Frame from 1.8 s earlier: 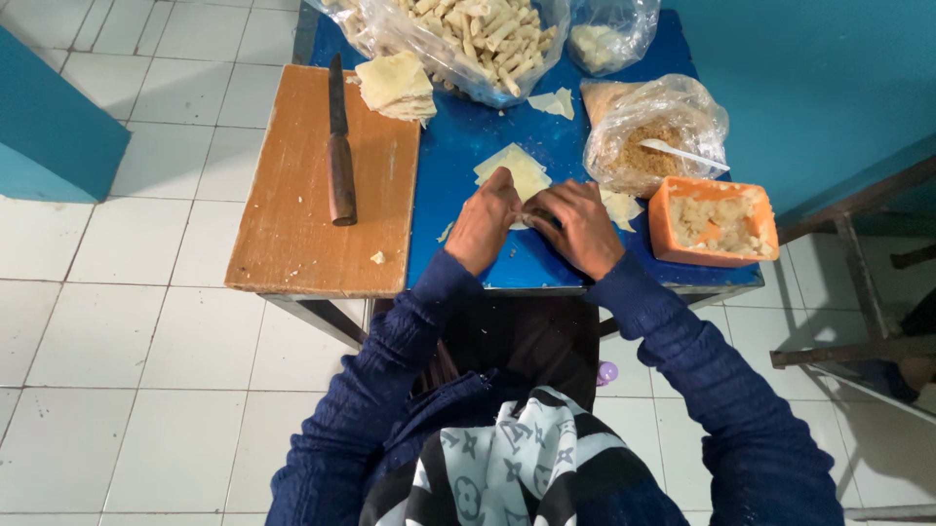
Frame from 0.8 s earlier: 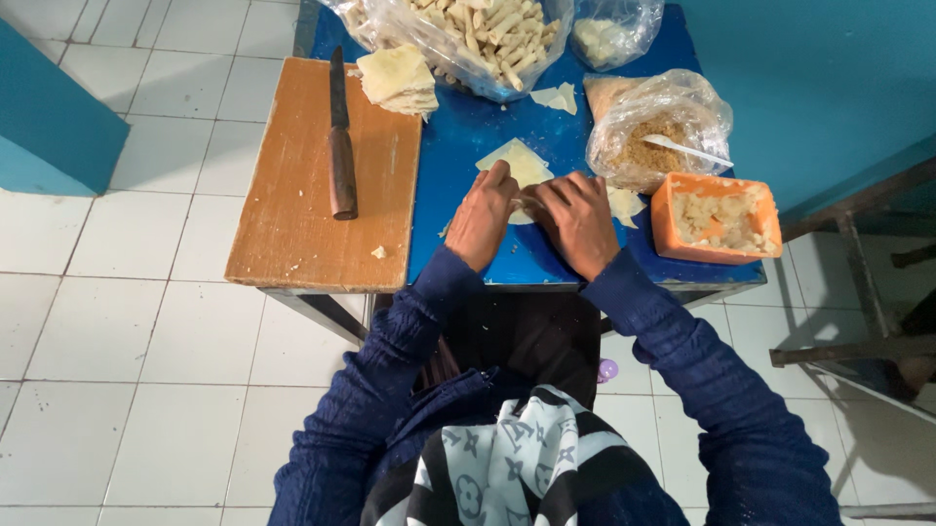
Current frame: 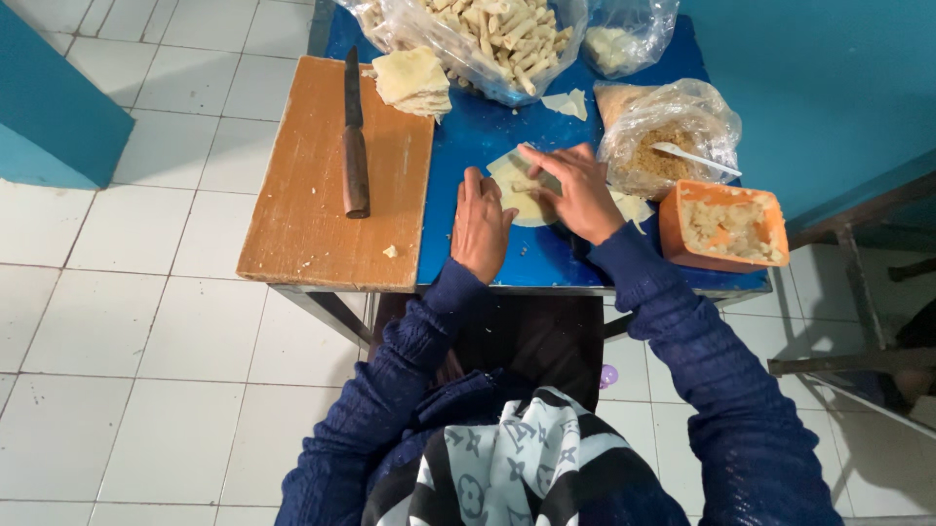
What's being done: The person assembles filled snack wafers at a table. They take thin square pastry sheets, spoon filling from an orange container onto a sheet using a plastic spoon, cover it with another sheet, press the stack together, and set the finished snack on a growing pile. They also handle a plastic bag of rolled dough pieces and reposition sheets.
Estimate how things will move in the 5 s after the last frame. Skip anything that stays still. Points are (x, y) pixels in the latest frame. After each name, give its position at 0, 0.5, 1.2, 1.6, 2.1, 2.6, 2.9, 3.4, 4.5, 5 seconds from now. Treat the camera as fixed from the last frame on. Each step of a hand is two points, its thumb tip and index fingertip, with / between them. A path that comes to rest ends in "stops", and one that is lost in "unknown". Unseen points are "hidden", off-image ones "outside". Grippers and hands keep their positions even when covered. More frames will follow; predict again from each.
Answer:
white plastic spoon: (696, 158) (696, 158) (696, 158) (680, 158) (686, 156) (679, 168) (691, 163) (558, 199) (658, 154) (692, 166)
left hand: (513, 215)/(498, 199) (512, 216)/(499, 196) (499, 213)/(503, 201) (502, 217)/(511, 199) (509, 213)/(512, 188) (506, 212)/(505, 181) (505, 211)/(505, 178) (505, 209)/(495, 172) (523, 217)/(519, 174) (520, 216)/(524, 186)
right hand: (536, 192)/(522, 148) (606, 11)/outside (731, 181)/(730, 181) (688, 161)/(690, 157) (694, 153)/(693, 158) (681, 163)/(683, 160) (697, 164)/(695, 159) (569, 197)/(567, 192) (668, 170)/(654, 165) (586, 234)/(573, 224)

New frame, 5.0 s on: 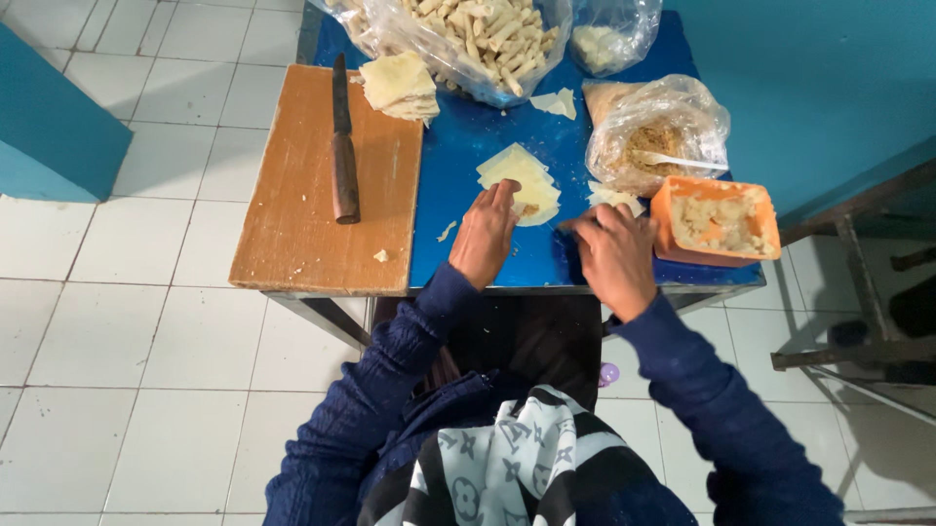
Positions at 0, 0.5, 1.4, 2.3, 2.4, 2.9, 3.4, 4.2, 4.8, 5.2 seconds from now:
thin pastry wrapper: (525, 190) (524, 191) (528, 205) (523, 206) (523, 206) (521, 202) (518, 196) (517, 179) (526, 87) hidden
left hand: (514, 216)/(517, 187) (520, 231)/(518, 201) (520, 228)/(520, 204) (515, 204)/(513, 200) (516, 204)/(514, 199) (512, 195)/(511, 193) (511, 204)/(505, 187) (503, 206)/(489, 187) (505, 205)/(489, 184) (507, 209)/(493, 194)
right hand: (581, 232)/(567, 223) (560, 221)/(559, 207) (542, 204)/(541, 202) (529, 212)/(531, 201) (529, 211)/(532, 202) (529, 206)/(531, 190) (539, 202)/(527, 187) (524, 185)/(509, 141) (558, 83)/(535, 75) (658, 117)/(657, 122)

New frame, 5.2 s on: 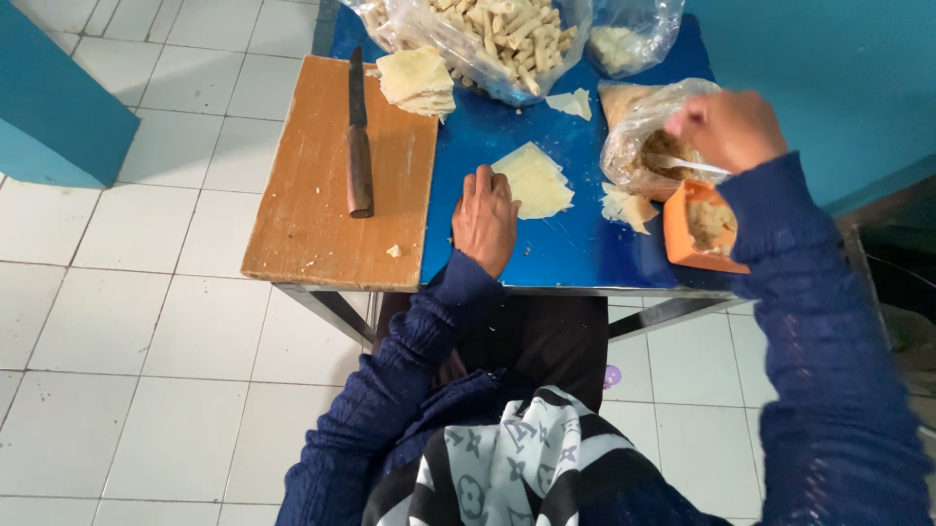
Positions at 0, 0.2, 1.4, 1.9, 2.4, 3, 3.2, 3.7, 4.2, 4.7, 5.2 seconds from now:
white plastic spoon: (693, 165) (681, 161) (602, 171) (563, 199) (631, 178) (694, 159) (653, 163) (562, 196) (565, 194) (696, 164) (696, 164)
right hand: (670, 120)/(670, 125) (684, 155)/(689, 158) (611, 173)/(604, 168) (575, 200)/(570, 197) (643, 174)/(633, 174) (700, 156)/(698, 157) (661, 166)/(657, 162) (574, 194)/(566, 191) (583, 190)/(575, 190) (591, 202)/(582, 199) (555, 213)/(561, 196)

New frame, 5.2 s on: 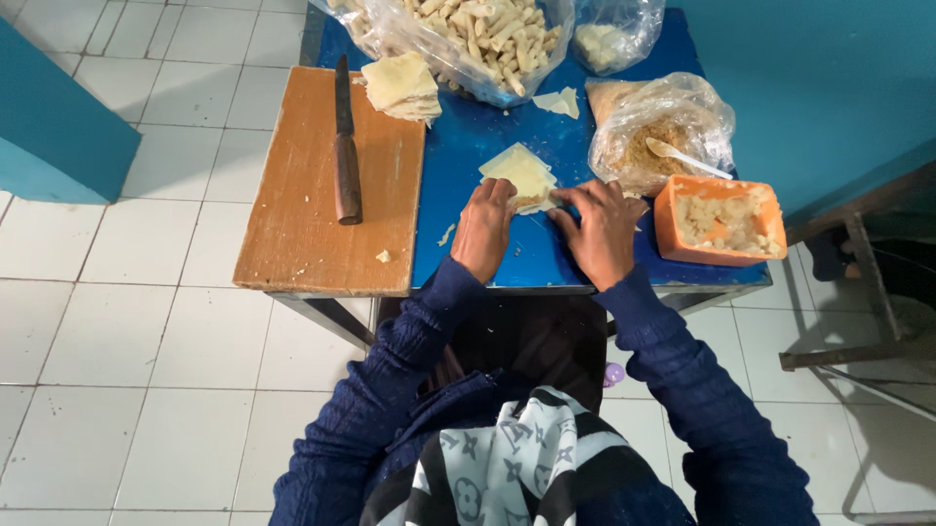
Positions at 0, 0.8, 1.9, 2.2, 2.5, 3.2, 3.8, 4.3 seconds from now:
left hand: (512, 208)/(512, 192) (518, 215)/(518, 195) (514, 200)/(514, 193) (518, 193)/(515, 188) (510, 185)/(511, 187) (504, 193)/(500, 172) (501, 198)/(483, 169) (506, 183)/(481, 162)
right hand: (550, 213)/(555, 196) (539, 210)/(539, 196) (529, 206)/(531, 192) (530, 195)/(530, 187) (525, 200)/(532, 189) (533, 189)/(525, 179) (529, 177)/(507, 142) (576, 36)/(577, 2)

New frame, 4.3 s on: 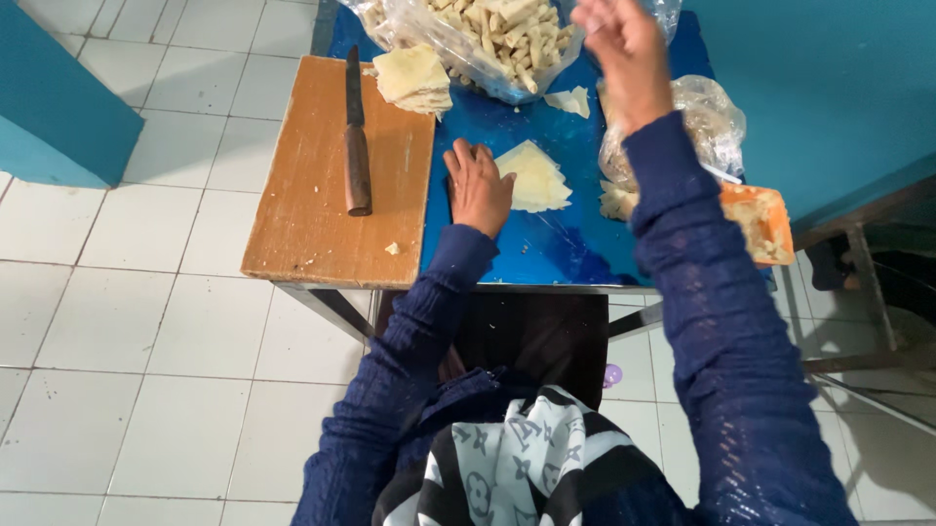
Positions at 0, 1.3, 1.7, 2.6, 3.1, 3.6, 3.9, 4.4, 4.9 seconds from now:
white plastic spoon: (708, 167) (692, 156) (592, 200) (690, 160) (699, 156) stops
thin pastry wrapper: (534, 178) (532, 224) (525, 226) stops
small stack of pastry sheets: (531, 177) (532, 221) (522, 218) stops
left hand: (511, 180)/(487, 159) (512, 209)/(501, 194) (496, 241)/(483, 198) (512, 246)/(515, 221) (498, 254)/(492, 225) (495, 247)/(491, 244) (496, 245)/(496, 244) (495, 250)/(497, 224) (503, 241)/(502, 212)
right hand: (588, 34)/(590, 0) (696, 157)/(688, 149) (604, 205)/(600, 200) (701, 180)/(695, 174) (564, 261)/(573, 247) (556, 260)/(567, 255) (558, 257)/(567, 251) (558, 261)/(569, 227) (552, 265)/(560, 213)

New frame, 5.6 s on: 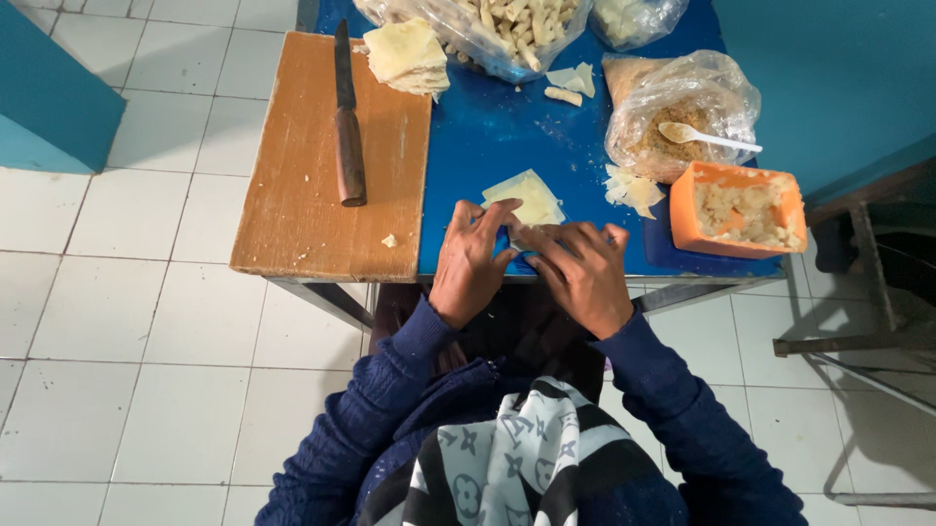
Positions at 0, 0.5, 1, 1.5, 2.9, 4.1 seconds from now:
left hand: (511, 254)/(518, 201) (484, 237)/(489, 217) (490, 252)/(505, 231) (495, 228)/(511, 200) (506, 218)/(512, 216) (514, 217)/(514, 211)
right hand: (536, 255)/(526, 229) (529, 258)/(521, 240) (528, 256)/(525, 240) (544, 251)/(532, 230) (534, 231)/(535, 221) (525, 221)/(531, 214)

